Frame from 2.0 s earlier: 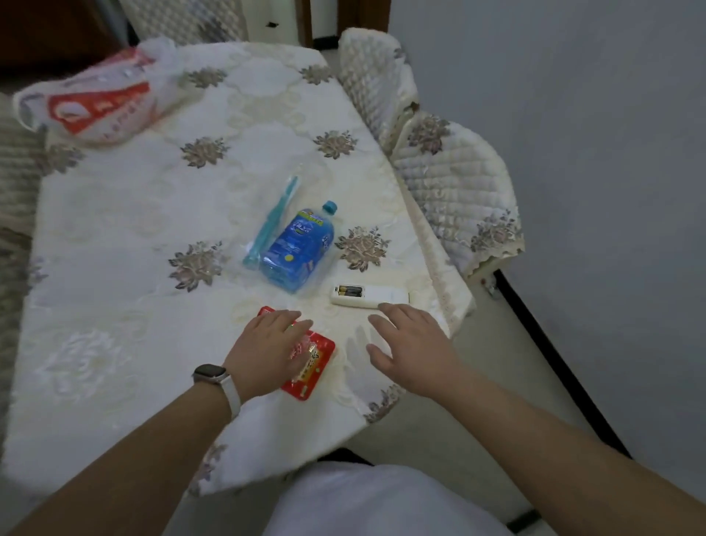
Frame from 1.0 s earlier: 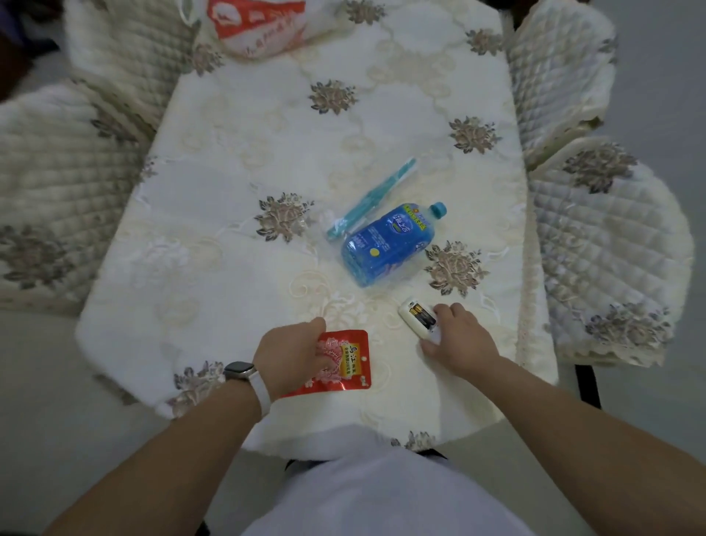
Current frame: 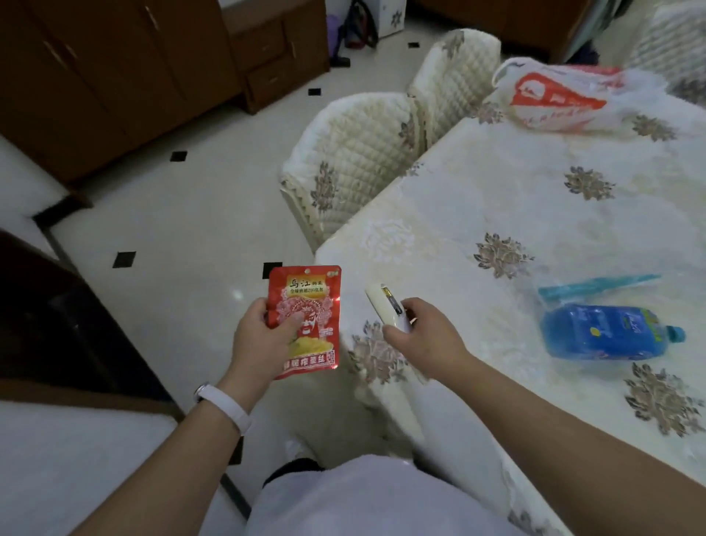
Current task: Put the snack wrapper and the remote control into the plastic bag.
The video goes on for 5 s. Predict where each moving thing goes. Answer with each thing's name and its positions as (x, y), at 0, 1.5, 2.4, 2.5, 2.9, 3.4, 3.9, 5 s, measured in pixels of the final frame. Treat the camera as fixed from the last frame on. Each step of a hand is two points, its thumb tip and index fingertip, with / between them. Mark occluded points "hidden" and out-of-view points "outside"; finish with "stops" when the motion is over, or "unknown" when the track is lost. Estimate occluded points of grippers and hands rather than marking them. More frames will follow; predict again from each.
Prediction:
red snack packet: (304, 319) (144, 82) (217, 2) (231, 2) outside outside outside outside
white remote control: (392, 311) (197, 70) (260, 8) (272, 6) outside outside outside outside
left hand: (302, 310)/(295, 302) (142, 76)/(136, 72) outside outside outside outside outside outside
right hand: (385, 326)/(394, 317) (200, 86)/(205, 78) (259, 21)/(266, 17) (271, 18)/(277, 15) outside outside outside outside

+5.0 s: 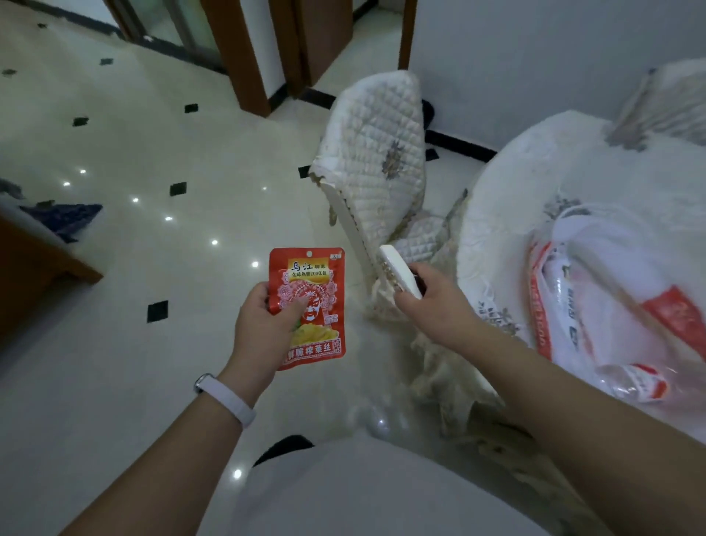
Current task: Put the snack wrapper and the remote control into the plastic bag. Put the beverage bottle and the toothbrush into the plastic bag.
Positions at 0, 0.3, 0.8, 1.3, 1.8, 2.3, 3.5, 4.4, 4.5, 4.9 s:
red snack packet: (308, 306) (414, 255) (526, 250) (571, 315) (584, 314) (602, 306) (603, 298) (603, 298) hidden hidden
white remote control: (402, 275) (507, 266) (616, 297) (644, 354) (625, 329) (634, 319) (627, 324) (627, 324) hidden hidden
left hand: (304, 292)/(296, 284) (426, 237)/(420, 227) (549, 213)/(546, 210) (617, 282)/(624, 280) (630, 284)/(636, 285) (630, 279)/(652, 273) (675, 373)/outside outside outside unknown
right hand: (397, 289)/(400, 266) (502, 271)/(509, 259) (602, 287)/(622, 287) (637, 339)/(660, 350) (632, 325)/(662, 326) (631, 306)/(668, 321) (692, 410)/outside outside outside unknown

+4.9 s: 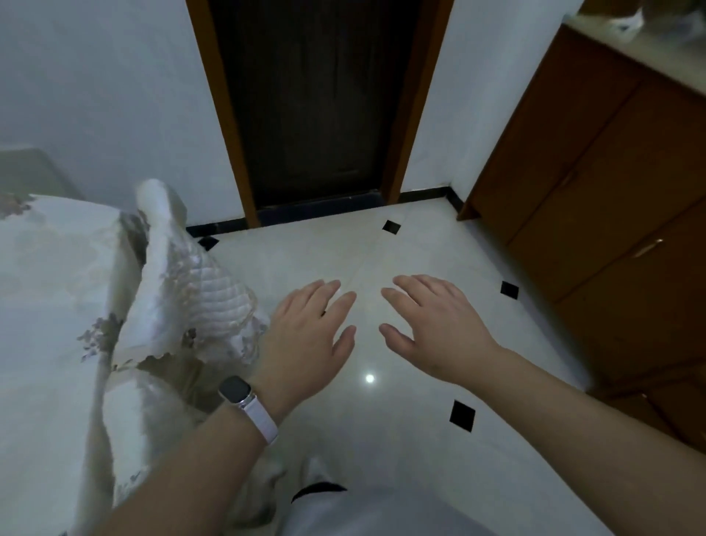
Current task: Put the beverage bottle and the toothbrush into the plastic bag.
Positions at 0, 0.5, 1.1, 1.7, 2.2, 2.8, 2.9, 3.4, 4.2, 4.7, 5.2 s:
left hand: (347, 326)/(344, 296) (327, 212)/(322, 194) (315, 125)/(307, 116) (209, 80)/(201, 68) (129, 68)/(117, 60) (24, 46)/(3, 45) (6, 56)/outside outside outside outside outside
right hand: (387, 324)/(392, 295) (365, 208)/(368, 198) (342, 115)/(339, 119) (227, 62)/(223, 60) (147, 52)/(144, 54) (41, 34)/(32, 40) (22, 42)/(11, 47) outside outside outside outside

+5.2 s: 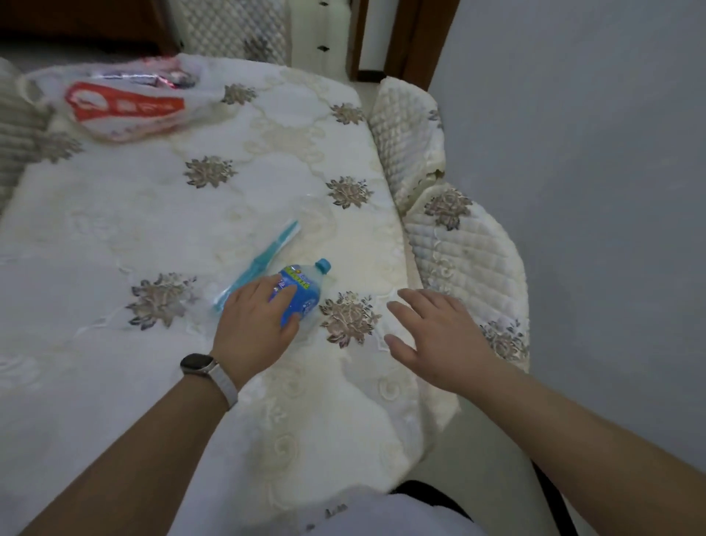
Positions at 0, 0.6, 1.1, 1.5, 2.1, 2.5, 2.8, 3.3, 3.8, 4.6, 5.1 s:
blue beverage bottle: (293, 292) (285, 297) (283, 295) (283, 297) (252, 309) (219, 409) outside outside hidden hidden hidden
teal toothbrush in clear wrapper: (258, 265) (258, 265) (250, 282) (268, 253) (307, 243) (280, 297) (214, 382) outside outside outside outside
left hand: (292, 318)/(286, 298) (307, 310)/(280, 279) (303, 305)/(274, 269) (303, 310)/(274, 273) (284, 331)/(219, 289) (273, 411)/(182, 389) outside outside unknown
right hand: (391, 336)/(398, 311) (297, 252)/(292, 237) (278, 262)/(261, 251) (300, 249)/(298, 238) (340, 266)/(342, 252) (322, 324)/(321, 305) (266, 410)/(261, 383) outside outside outside outside

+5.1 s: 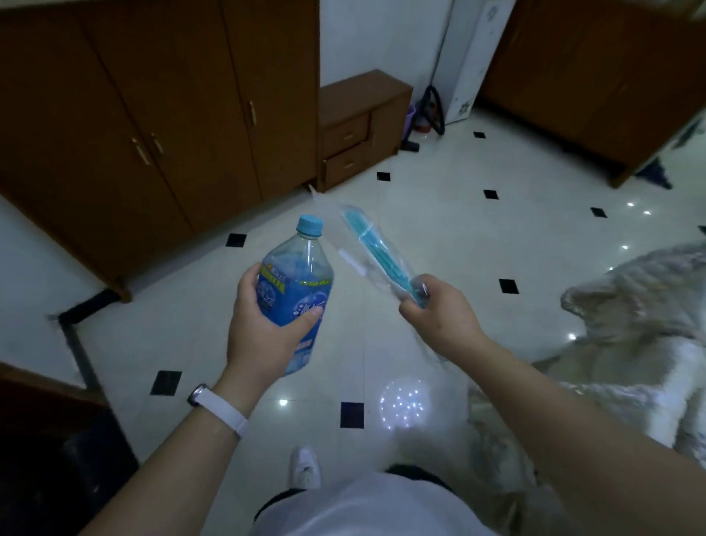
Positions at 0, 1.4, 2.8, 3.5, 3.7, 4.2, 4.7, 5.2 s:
blue beverage bottle: (293, 294) (519, 129) outside outside outside outside outside outside
teal toothbrush in clear wrapper: (383, 255) (584, 162) outside outside outside outside outside outside
left hand: (319, 310)/(272, 263) (526, 139)/(527, 106) outside outside outside outside outside outside
right hand: (406, 300)/(411, 303) (578, 173)/(578, 180) outside outside outside outside outside outside

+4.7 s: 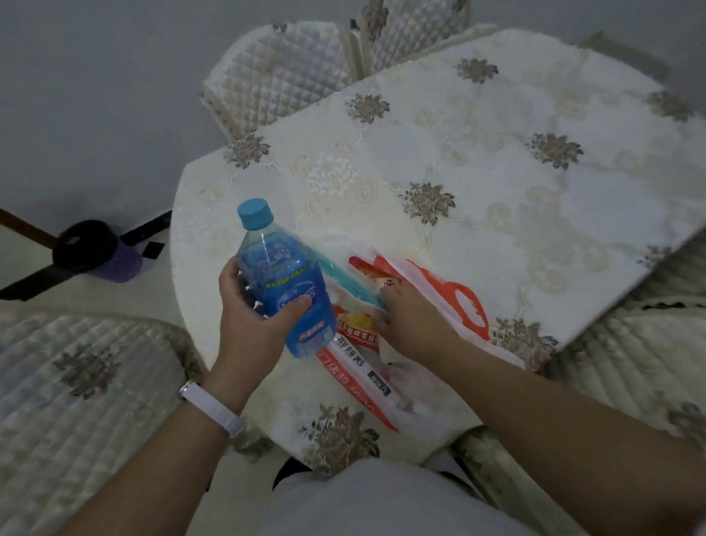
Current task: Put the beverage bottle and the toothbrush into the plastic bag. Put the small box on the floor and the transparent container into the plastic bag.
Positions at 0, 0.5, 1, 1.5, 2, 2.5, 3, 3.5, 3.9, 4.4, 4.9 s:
blue beverage bottle: (284, 281) (348, 230) (407, 270) (428, 284) (443, 285) (440, 285) (440, 285) (440, 285) (440, 285) hidden hidden
teal toothbrush in clear wrapper: (347, 282) (356, 324) (373, 343) (373, 343) (373, 343) (373, 343) (373, 343) (373, 343) (373, 343) hidden hidden
left hand: (307, 299)/(258, 254) (357, 249)/(330, 200) (418, 288)/(394, 236) (432, 316)/(424, 246) (445, 309)/(448, 251) (408, 306)/(417, 253) (401, 353)/(419, 323) outside/(566, 492) outside outside outside
right hand: (369, 311)/(376, 310) (362, 343)/(385, 339) (436, 338)/(454, 330) (436, 342)/(454, 309) (458, 353)/(486, 317) (453, 346)/(470, 327) (458, 390)/(485, 375) outside outside outside outside

